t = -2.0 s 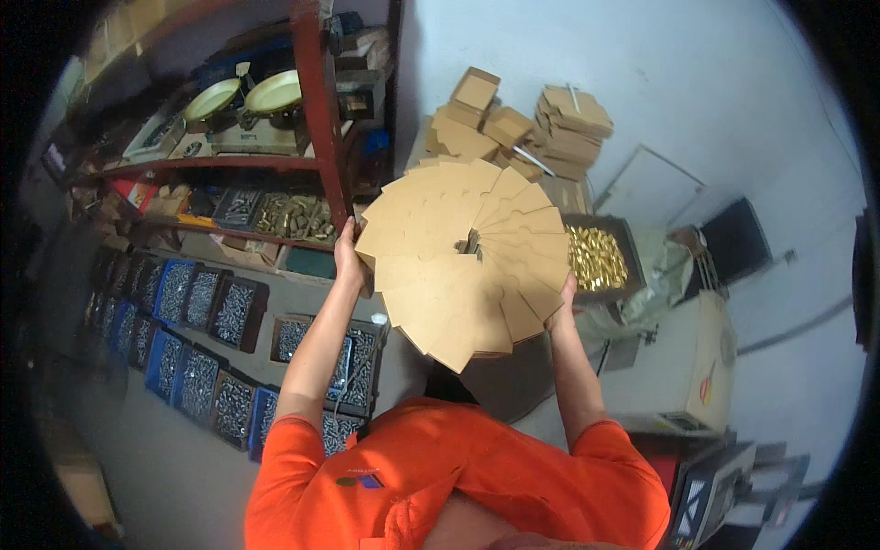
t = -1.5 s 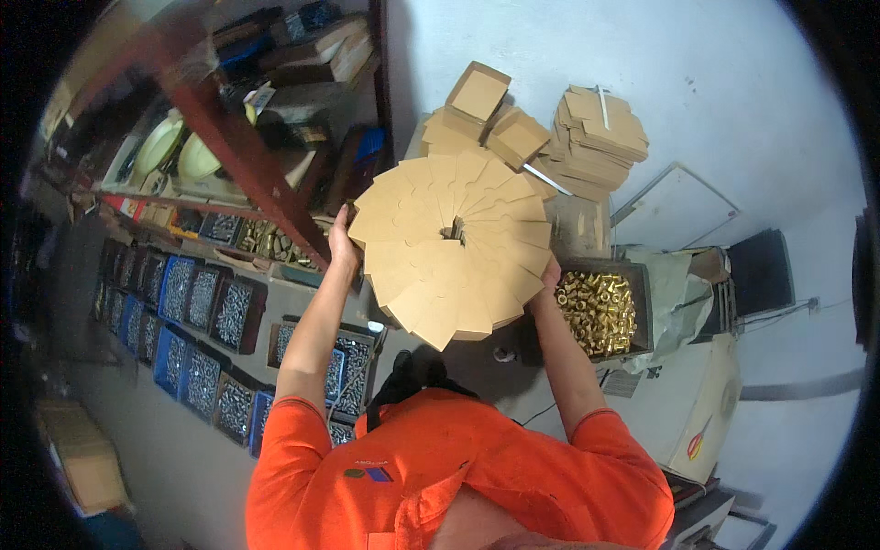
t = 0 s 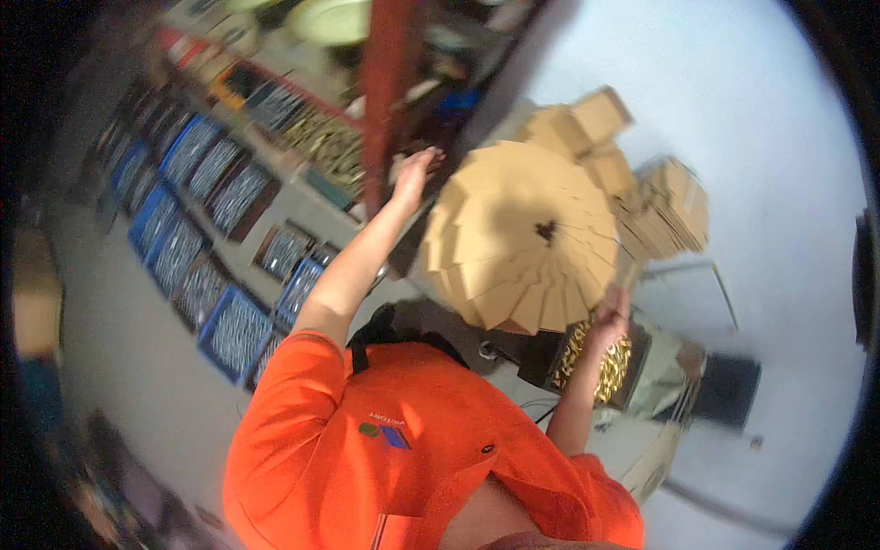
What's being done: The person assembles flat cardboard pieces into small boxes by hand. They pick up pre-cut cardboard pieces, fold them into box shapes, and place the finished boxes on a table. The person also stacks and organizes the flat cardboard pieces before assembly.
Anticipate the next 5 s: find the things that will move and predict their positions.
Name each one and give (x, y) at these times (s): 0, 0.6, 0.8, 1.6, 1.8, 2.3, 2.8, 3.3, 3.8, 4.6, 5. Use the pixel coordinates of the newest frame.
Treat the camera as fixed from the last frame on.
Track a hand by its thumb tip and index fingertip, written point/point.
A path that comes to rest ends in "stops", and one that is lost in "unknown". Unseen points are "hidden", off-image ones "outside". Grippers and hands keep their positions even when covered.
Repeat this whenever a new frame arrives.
left hand: (423, 151)/(434, 155) (335, 447)/(339, 444) (338, 461)/(340, 456) (287, 523)/(289, 519) (252, 526)/(254, 521) (195, 490)/(199, 489) (125, 461)/(129, 460) (105, 435)/(109, 435) (72, 392)/(75, 391) (58, 401)/(60, 400) (59, 417)/(62, 417)
right hand: (617, 305)/(621, 287) (446, 374)/(425, 373) (372, 455)/(351, 461) (259, 379)/(263, 377) (228, 370)/(231, 367) unknown

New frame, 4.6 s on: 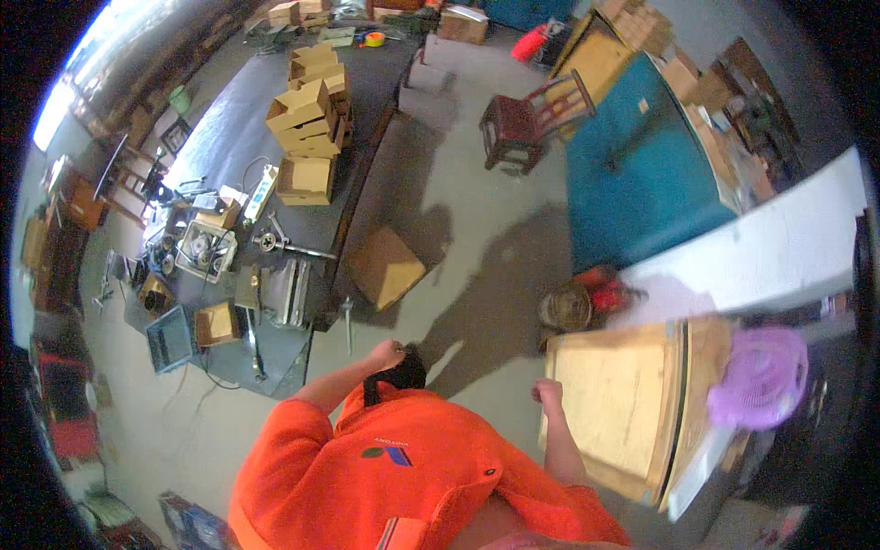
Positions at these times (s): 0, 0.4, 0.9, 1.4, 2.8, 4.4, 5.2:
small open cardboard box: hidden hidden (311, 58) (311, 58) (310, 63) (362, 56) (366, 57)
left hand: (406, 357)/(407, 356) (449, 258)/(445, 262) (452, 173)/(448, 178) (398, 112)/(399, 117) (323, 87)/(324, 99) (384, 74)/(376, 88) (380, 66)/(376, 81)
right hand: (537, 386)/(534, 387) (545, 321)/(544, 322) (568, 202)/(569, 204) (424, 65)/(416, 65) (379, 58)/(376, 63) (384, 64)/(375, 72) (379, 64)/(382, 64)

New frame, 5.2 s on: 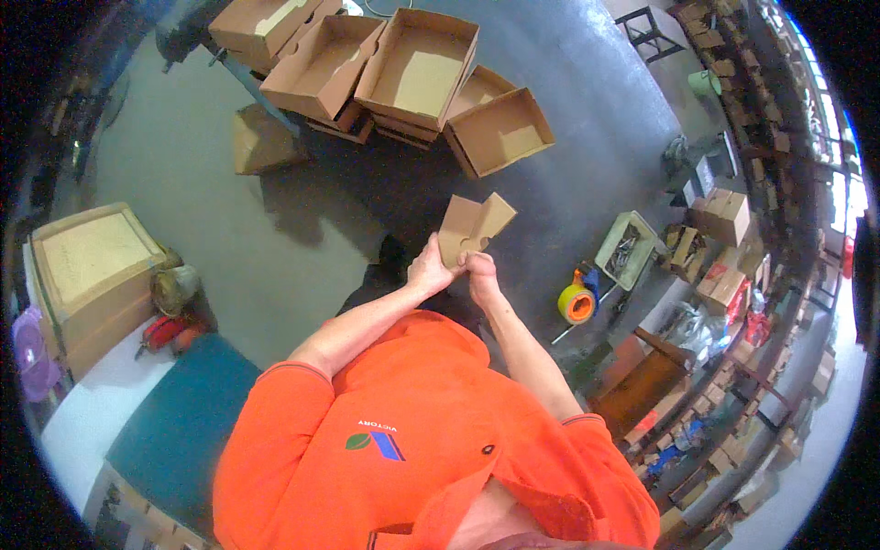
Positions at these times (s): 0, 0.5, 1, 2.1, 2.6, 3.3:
small open cardboard box: (458, 228) (460, 230) (471, 226) (470, 229) (481, 227) (484, 222)
nested pair of cardboard boxes: (500, 132) (500, 132) (500, 132) (567, 130) (541, 211) (539, 235)
right hand: (463, 258)/(460, 263) (511, 226)/(524, 198) (501, 225)/(499, 204) (569, 195)/(571, 174) (524, 265)/(522, 255) (496, 276)/(495, 253)

